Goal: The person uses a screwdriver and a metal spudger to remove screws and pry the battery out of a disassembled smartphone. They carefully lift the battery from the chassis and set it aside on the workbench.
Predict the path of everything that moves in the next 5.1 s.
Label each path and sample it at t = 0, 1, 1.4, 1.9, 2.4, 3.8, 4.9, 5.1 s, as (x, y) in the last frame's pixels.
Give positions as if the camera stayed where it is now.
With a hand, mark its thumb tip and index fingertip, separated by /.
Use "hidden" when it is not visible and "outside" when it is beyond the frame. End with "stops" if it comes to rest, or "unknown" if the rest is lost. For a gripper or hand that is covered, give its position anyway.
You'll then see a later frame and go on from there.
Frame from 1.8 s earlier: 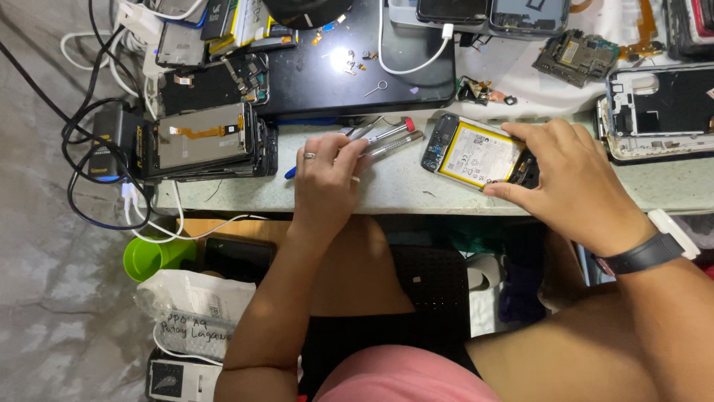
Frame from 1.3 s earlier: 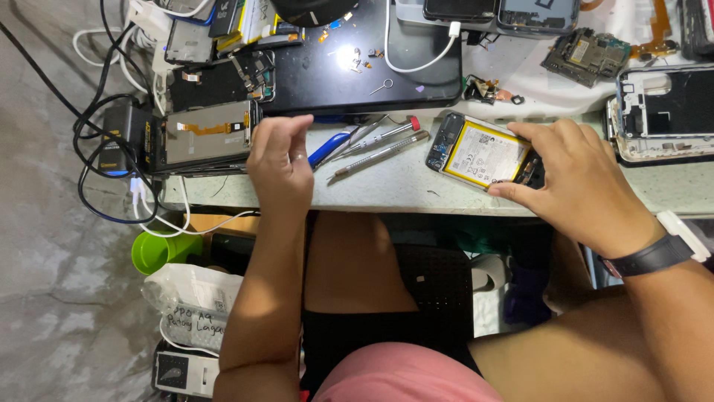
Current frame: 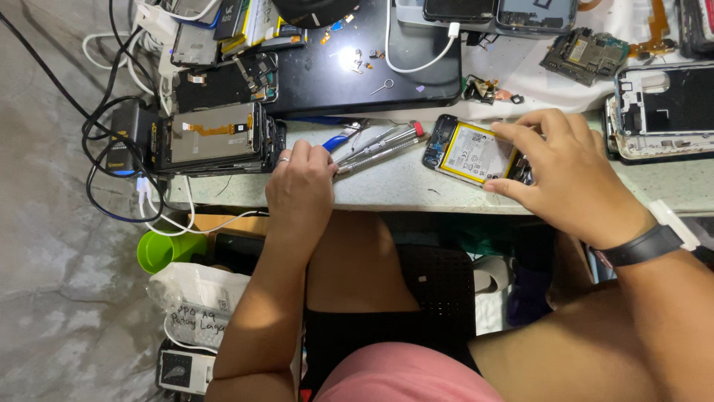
thin metal spudger: (355, 154) (383, 104) (413, 94) (415, 113) (255, 148) (358, 145) (357, 170) (355, 153)
left hand: (335, 166)/(325, 167) (380, 142)/(383, 111) (420, 141)/(418, 110) (435, 155)/(428, 138) (294, 154)/(274, 141) (357, 153)/(357, 152) (368, 162)/(371, 151) (363, 155)/(361, 146)
right hand: (492, 193)/(495, 131) (404, 205)/(408, 160) (437, 172)/(441, 149) (444, 165)/(451, 162) (470, 117)/(478, 119) (417, 105)/(417, 104) (605, 34)/(603, 12) (606, 44)/(611, 15)

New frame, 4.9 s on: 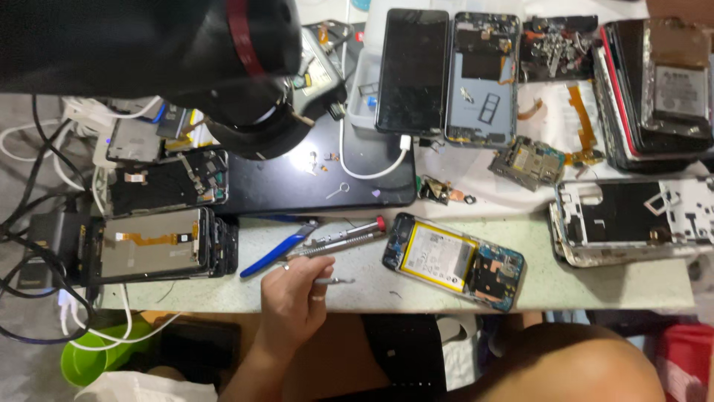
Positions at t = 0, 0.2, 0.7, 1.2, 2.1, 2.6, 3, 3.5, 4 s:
thin metal spudger: (316, 281) (313, 262) (294, 270) (331, 290) (356, 284) (353, 289) (357, 306) (373, 298) (396, 286)
left hand: (327, 270)/(329, 260) (321, 263)/(319, 255) (317, 265)/(314, 264) (367, 276)/(366, 262) (387, 280)/(380, 278) (388, 286)/(381, 279) (380, 309)/(350, 274) (384, 292)/(375, 288) (375, 289)/(370, 288)
right hand: (541, 161)/(538, 140) (544, 172)/(545, 146) (478, 277)/(481, 247) (436, 301)/(438, 238) (444, 301)/(432, 240) stops

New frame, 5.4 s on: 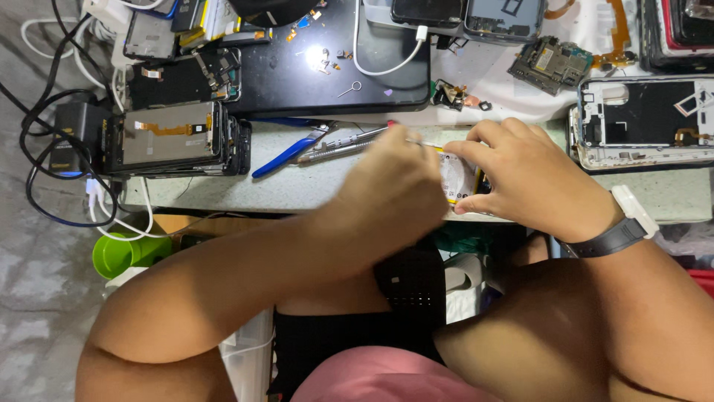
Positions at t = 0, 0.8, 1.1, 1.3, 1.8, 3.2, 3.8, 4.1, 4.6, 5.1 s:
opened smartphone with yellow-edged battery: (463, 179) (461, 180) (465, 181) (464, 182) (461, 178) (478, 163) (478, 163) (470, 172) stops
left hand: (420, 202)/(399, 190) (400, 194)/(391, 190) (368, 165)/(382, 173) (358, 170)/(381, 173) (379, 181)/(367, 186) (394, 203)/(385, 188) (398, 190)/(387, 185) (394, 187)/(384, 186) (395, 183)/(382, 184) (407, 186)/(398, 185)
right hand: (462, 211)/(449, 148) (458, 212)/(449, 150) (458, 214)/(449, 151) (459, 214)/(451, 152) (457, 210)/(450, 151) outside (591, 81)/(610, 21) (477, 205)/(475, 143) (469, 208)/(474, 146) (464, 207)/(473, 146)

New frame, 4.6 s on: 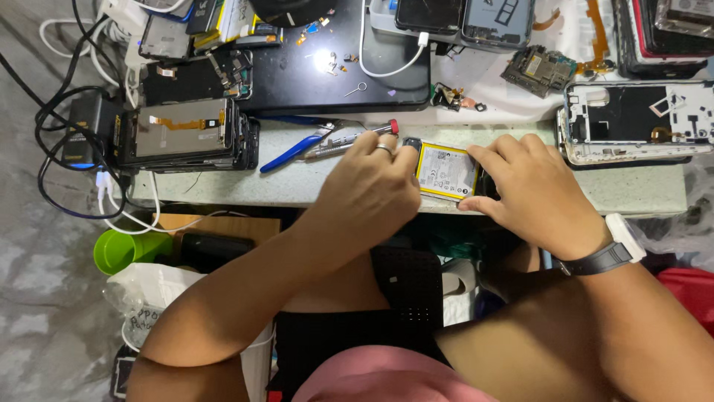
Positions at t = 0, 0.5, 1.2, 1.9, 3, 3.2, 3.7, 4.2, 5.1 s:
left hand: (400, 182)/(387, 183) (410, 186)/(401, 186) (364, 175)/(381, 174) (402, 167)/(387, 173) (411, 176)/(403, 170) (398, 171)/(384, 173) (391, 176)/(377, 181) (401, 186)/(393, 181) (397, 181)/(385, 181)

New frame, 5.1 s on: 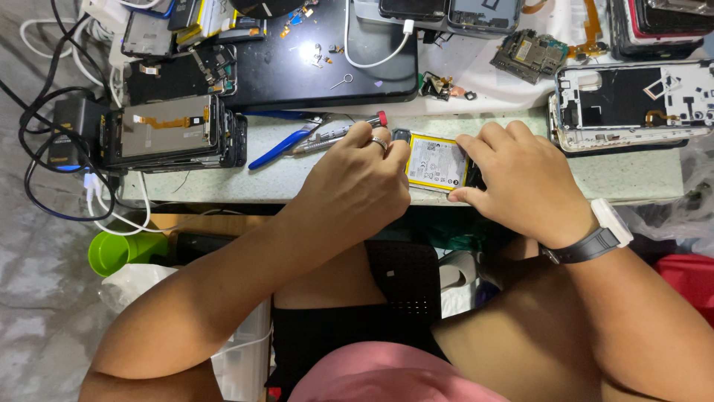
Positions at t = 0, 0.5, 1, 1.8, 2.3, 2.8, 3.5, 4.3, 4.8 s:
left hand: (383, 175)/(371, 176) (373, 156)/(363, 162) (378, 139)/(367, 148) (386, 140)/(372, 149) (414, 148)/(404, 146) (402, 137)/(386, 142) (376, 140)/(381, 144) (357, 144)/(385, 140) (395, 140)/(387, 146)

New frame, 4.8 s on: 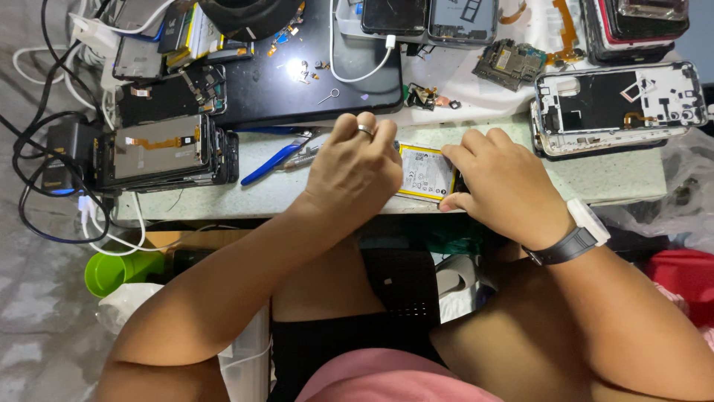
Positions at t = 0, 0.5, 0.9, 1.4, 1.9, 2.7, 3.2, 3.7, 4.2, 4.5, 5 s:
left hand: (380, 149)/(372, 156) (379, 152)/(378, 158) (349, 158)/(372, 150) (347, 159)/(371, 149) (343, 160)/(370, 147) (377, 160)/(364, 167) (355, 153)/(373, 157) (344, 165)/(371, 158) (368, 151)/(363, 157) (364, 146)/(363, 153) (353, 156)/(373, 151)

